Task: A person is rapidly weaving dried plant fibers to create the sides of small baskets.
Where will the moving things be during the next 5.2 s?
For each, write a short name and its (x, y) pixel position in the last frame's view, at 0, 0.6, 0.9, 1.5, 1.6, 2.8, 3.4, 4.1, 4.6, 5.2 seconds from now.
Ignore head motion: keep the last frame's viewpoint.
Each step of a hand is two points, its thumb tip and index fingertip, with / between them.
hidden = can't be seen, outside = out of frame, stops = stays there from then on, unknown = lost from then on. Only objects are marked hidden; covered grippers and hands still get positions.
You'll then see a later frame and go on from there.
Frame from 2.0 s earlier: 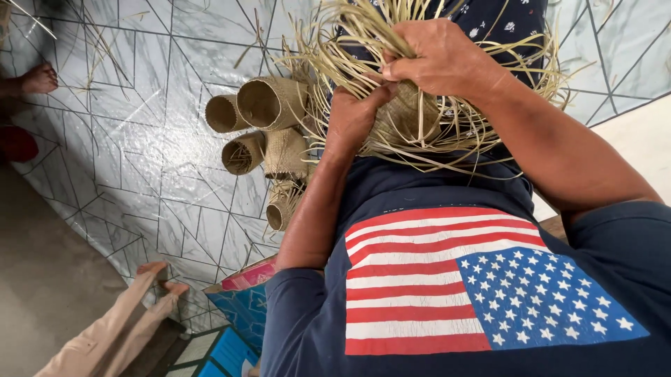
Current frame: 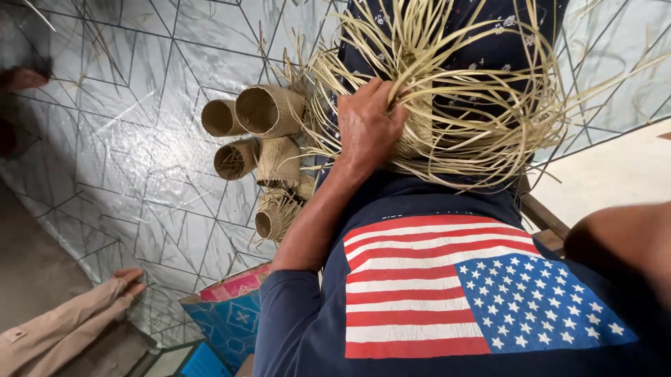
partly woven basket with loose fiber strands: (404, 110) (400, 116) (399, 110) (400, 111) (395, 107) (376, 108) (381, 102) (388, 102) stops
left hand: (398, 100)/(404, 94) (387, 71)/(389, 68) (374, 23)/(391, 26) (419, 47)/outside (384, 25)/outside (297, 155)/(297, 150) (334, 145)/(331, 146) (345, 144)/(342, 133) (364, 122)/(360, 118) (357, 95)/(352, 112)
right hand: (582, 279)/(572, 293) (416, 158)/(412, 138) (413, 159)/(409, 132) (424, 174)/(426, 170) (426, 174)/(428, 170) (432, 97)/(412, 100) (341, 125)/(356, 127) (380, 186)/(356, 176) (409, 122)/(414, 102) (393, 122)/(393, 109)

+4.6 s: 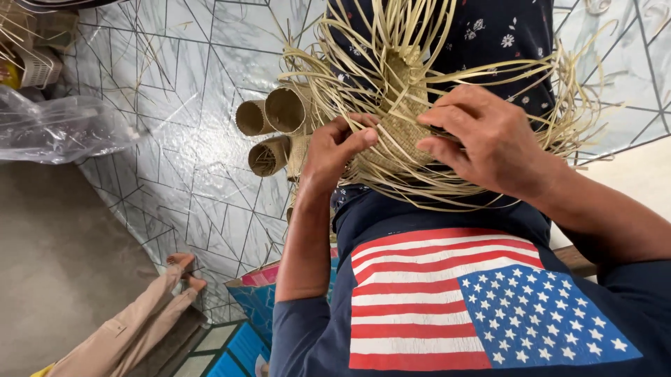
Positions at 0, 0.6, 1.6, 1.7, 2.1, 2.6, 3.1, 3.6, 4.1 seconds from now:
left hand: (375, 136)/(373, 129) (366, 108)/(363, 125) (377, 100)/(384, 107) (375, 101)/(380, 105) (381, 138)/(375, 136) (383, 133)/(375, 138) (387, 148)/(381, 134) (383, 143)/(373, 154) (379, 135)/(378, 136)
right hand: (420, 138)/(425, 118) (405, 136)/(405, 122) (408, 123)/(408, 116) (413, 125)/(410, 114) (396, 116)/(386, 95) (395, 117)/(392, 119) (397, 130)/(396, 127) (394, 136)/(397, 136) (399, 130)/(382, 87)

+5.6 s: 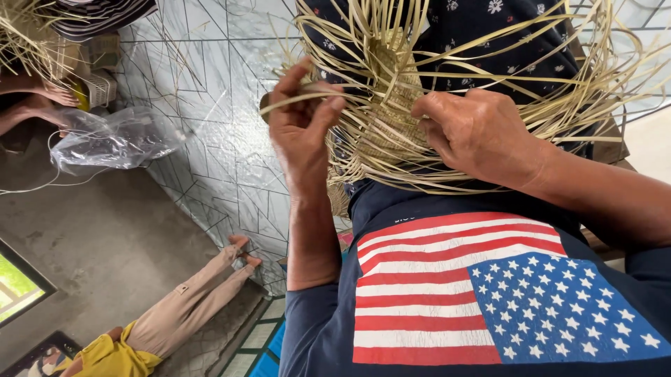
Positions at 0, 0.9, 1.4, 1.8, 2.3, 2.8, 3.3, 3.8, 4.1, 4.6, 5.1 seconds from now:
partly woven basket with loose fiber strands: (392, 105) (393, 107) (394, 105) (393, 104) (400, 111) (400, 116) (399, 111) (396, 113) (391, 98) stops
left hand: (341, 99)/(302, 62) (381, 119)/(363, 108) (383, 112)/(374, 115) (380, 105)/(379, 97) (380, 106)/(378, 116) (372, 106)/(369, 119) (375, 101)/(374, 108) (367, 97)/(372, 103) (369, 91)/(377, 89) (381, 94)/(383, 98) (377, 93)/(382, 102)
right hand: (425, 120)/(418, 112) (418, 123)/(415, 118) (422, 121)/(413, 111) (410, 109)/(403, 95) (363, 62)/(366, 59) (351, 54)/(356, 57) (355, 43)/(360, 51) (353, 57)/(364, 61) (409, 107)/(411, 113) (396, 100)/(410, 78) (405, 108)/(421, 101)

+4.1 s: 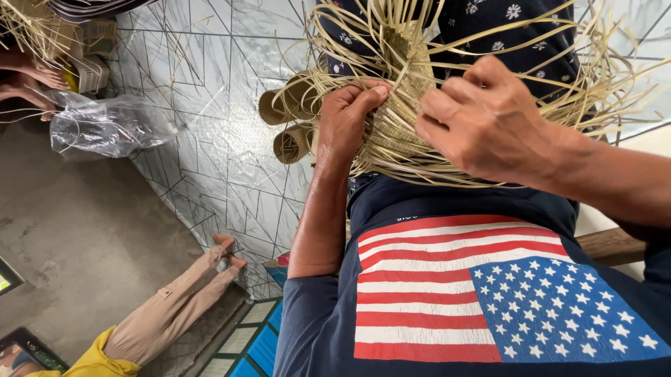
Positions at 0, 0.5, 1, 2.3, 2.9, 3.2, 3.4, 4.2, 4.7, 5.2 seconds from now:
partly woven basket with loose fiber strands: (404, 99) (406, 97) (404, 98) (413, 111) (391, 111) (393, 112) (398, 119) (410, 140) (409, 122) (394, 110)
left hand: (381, 92)/(387, 91) (392, 95)/(394, 100) (389, 94)/(392, 103) (404, 102)/(399, 106) (378, 107)/(372, 93) (385, 100)/(383, 102) (385, 100)/(385, 103) (401, 98)/(390, 91) (395, 106)/(397, 101) (388, 94)/(386, 90)
right hand: (423, 108)/(424, 115) (408, 102)/(423, 81) (415, 110)/(432, 104) (389, 73)/(403, 69) (408, 135)/(420, 129) (411, 147)/(412, 142) (419, 103)/(418, 107) (355, 94)/(371, 100) (393, 73)/(398, 67) (412, 129)/(418, 118)

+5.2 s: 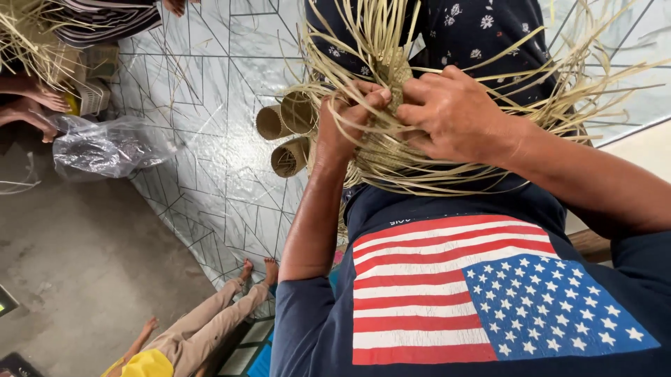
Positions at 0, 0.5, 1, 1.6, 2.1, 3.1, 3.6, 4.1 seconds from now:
partly woven basket with loose fiber strands: (388, 113) (392, 119) (397, 119) (401, 139) (398, 121) (397, 120) (404, 124) (394, 128)
left hand: (382, 98)/(380, 94) (381, 102)/(384, 98) (388, 97)/(388, 105) (390, 105)/(389, 111) (390, 104)/(386, 106) (383, 93)/(379, 105) (394, 94)/(388, 112) (394, 84)/(393, 87)
right hand: (406, 131)/(411, 120) (407, 113)/(421, 101) (408, 108)/(429, 104) (369, 99)/(366, 80) (378, 78)/(379, 64) (418, 96)/(416, 97) (377, 83)/(399, 86) (376, 90)/(360, 101)

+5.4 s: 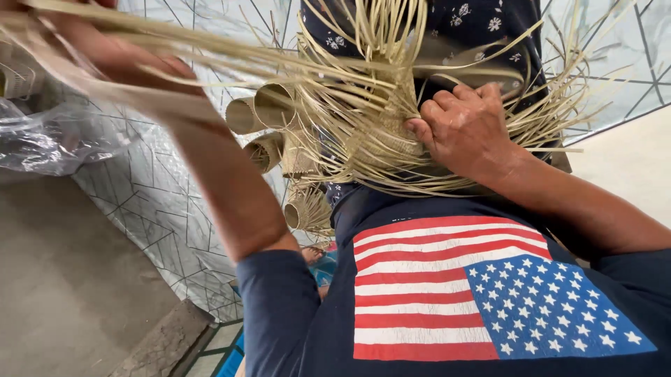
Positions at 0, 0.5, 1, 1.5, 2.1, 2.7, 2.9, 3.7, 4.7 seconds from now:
partly woven basket with loose fiber strands: (390, 110) (391, 111) (391, 106) (408, 104) (412, 120) (412, 112) (412, 109) (405, 103) (384, 117)
left hand: (51, 12)/outside (231, 77)/(215, 83) (355, 104)/(357, 120) (393, 108)/(395, 110) (402, 122)/(396, 109) (394, 100)/(381, 87) (405, 90)/(388, 83) (370, 140)/(358, 131) (357, 145)/(350, 139)
right hand: (410, 116)/(433, 117) (417, 125)/(439, 97) (437, 115)/(454, 116) (420, 55)/(434, 54) (419, 94)/(427, 84) (329, 228)/(341, 229) (326, 253)/(329, 252) (440, 56)/(435, 53) (354, 119)/(357, 115)

